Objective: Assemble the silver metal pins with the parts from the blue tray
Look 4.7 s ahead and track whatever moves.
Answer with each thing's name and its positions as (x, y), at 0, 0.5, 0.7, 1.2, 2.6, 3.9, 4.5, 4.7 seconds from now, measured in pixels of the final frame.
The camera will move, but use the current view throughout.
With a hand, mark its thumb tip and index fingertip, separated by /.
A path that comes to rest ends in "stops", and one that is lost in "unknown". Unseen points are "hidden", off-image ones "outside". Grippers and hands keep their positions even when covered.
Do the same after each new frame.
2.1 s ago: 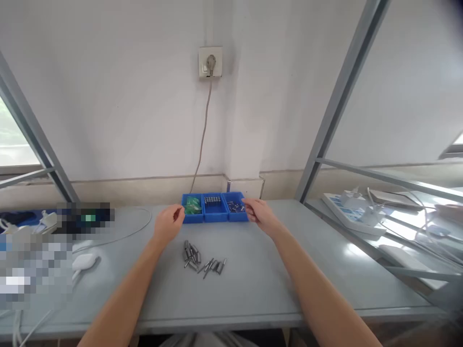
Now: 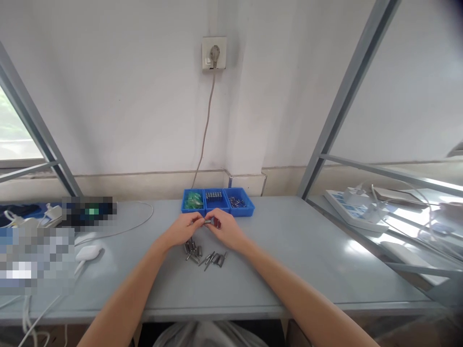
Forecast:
short silver metal sleeve: (207, 222) (205, 215) (205, 215) (212, 196) hidden hidden hidden hidden
left hand: (204, 219)/(202, 228) (204, 217)/(205, 216) (205, 218)/(205, 215) (134, 188)/(135, 191) (174, 195)/(176, 199) (179, 201)/(180, 206) (181, 204)/(181, 208) (184, 207)/(185, 211)
right hand: (207, 224)/(205, 221) (208, 217)/(207, 219) (208, 215)/(207, 213) (215, 198)/(211, 196) (215, 203)/(213, 202) (215, 200)/(212, 199) (210, 196)/(210, 196) (199, 229)/(195, 230)

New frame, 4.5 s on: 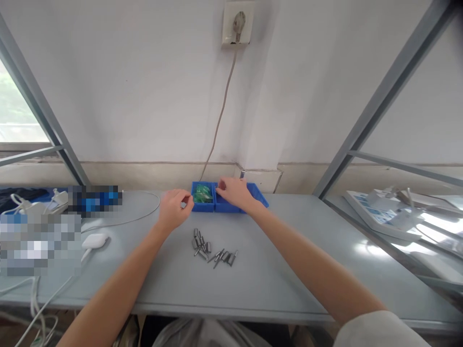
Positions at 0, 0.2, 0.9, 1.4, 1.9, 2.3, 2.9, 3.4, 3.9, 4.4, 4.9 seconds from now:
thin silver metal pin: hidden hidden hidden (207, 238) (209, 212) (211, 212) (257, 193) hidden hidden hidden hidden
left hand: (190, 197)/(190, 201) (194, 200)/(194, 204) (200, 208)/(199, 211) (199, 209)/(199, 210) (209, 214)/(206, 220) (209, 214)/(209, 213) (204, 210)/(204, 214) (203, 208)/(201, 211) (203, 208)/(201, 212) (202, 207)/(201, 211) (200, 205)/(198, 209)
right hand: (220, 190)/(220, 190) (209, 224)/(205, 225) (206, 234)/(199, 238) (213, 233)/(210, 235) (214, 213)/(210, 215) (214, 202)/(219, 216) (257, 189)/(265, 202) (223, 222)/(225, 223) (209, 247)/(213, 242) (217, 232)/(215, 231) (217, 231)/(208, 216)

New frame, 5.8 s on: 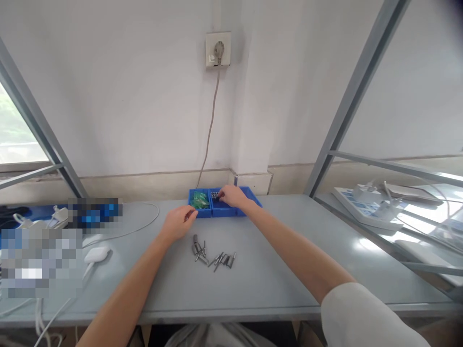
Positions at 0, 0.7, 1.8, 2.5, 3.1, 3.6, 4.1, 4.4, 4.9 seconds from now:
thin silver metal pin: (205, 245) (205, 245) (205, 245) (208, 241) (210, 238) (245, 192) (244, 192) hidden hidden
short silver metal sleeve: (195, 238) (195, 238) (195, 238) (195, 238) (195, 238) (195, 238) (195, 238) (195, 238) (207, 225)
right hand: (222, 199)/(219, 196) (222, 199)/(220, 199) (205, 227)/(199, 229) (214, 250)/(209, 248) (219, 240)/(216, 239) (248, 186)/(254, 201) (245, 191)/(247, 198) (207, 234)/(195, 235) (210, 226)/(205, 224)

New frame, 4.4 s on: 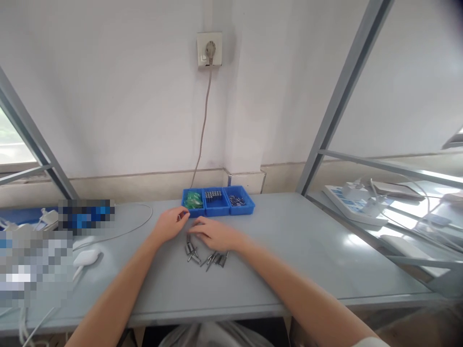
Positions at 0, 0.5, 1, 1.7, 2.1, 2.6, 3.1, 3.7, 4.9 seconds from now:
short silver metal sleeve: (189, 237) (200, 225) (199, 218) (195, 220) (196, 217) (194, 217) (195, 218) (195, 217) hidden
left hand: (189, 214)/(190, 216) (189, 215)/(190, 216) (197, 226)/(196, 220) (197, 224)/(196, 223) (196, 222)/(194, 224) (197, 221)/(193, 225) (197, 221)/(193, 225) (196, 220)/(192, 223) (194, 217)/(192, 221)
right hand: (199, 234)/(188, 235) (203, 226)/(198, 223) (201, 219)/(200, 217) (197, 221)/(197, 220) (197, 219)/(196, 215) (197, 219)/(192, 217) (196, 220)/(194, 215) (196, 220)/(195, 215) (218, 200)/(216, 198)

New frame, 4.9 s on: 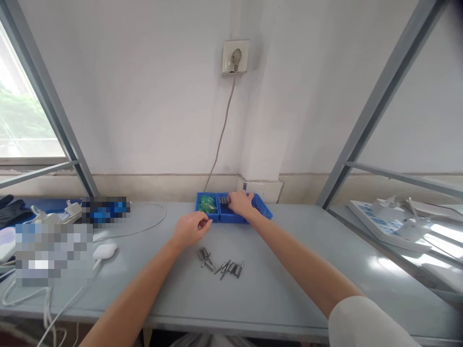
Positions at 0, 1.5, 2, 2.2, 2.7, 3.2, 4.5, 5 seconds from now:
thin silver metal pin: hidden hidden (211, 247) (232, 222) (263, 204) hidden hidden hidden
short silver metal sleeve: hidden hidden (206, 252) (206, 252) (206, 252) hidden (222, 234) (222, 234)
right hand: (233, 205)/(230, 203) (216, 256)/(209, 257) (219, 241)/(216, 245) (232, 214)/(230, 222) (263, 201)/(267, 211) (206, 253)/(200, 245) (221, 240)/(220, 233) (226, 239)/(218, 237)

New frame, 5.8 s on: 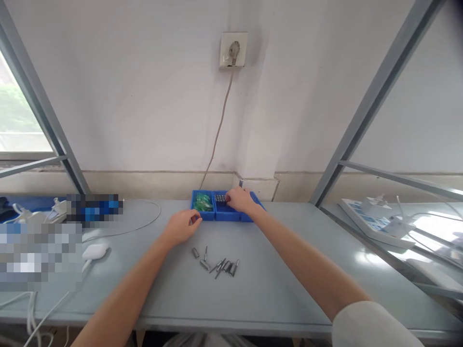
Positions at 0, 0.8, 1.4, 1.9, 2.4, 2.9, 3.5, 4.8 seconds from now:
thin silver metal pin: (205, 253) (205, 253) (205, 253) (205, 253) (209, 253) (220, 244) (236, 225) (258, 205)
right hand: (231, 203)/(228, 203) (232, 201)/(228, 203) (232, 200)/(228, 201) (224, 244)/(217, 246) (216, 255)/(214, 255) (227, 245)/(228, 245) (234, 230)/(232, 230) (257, 202)/(269, 214)

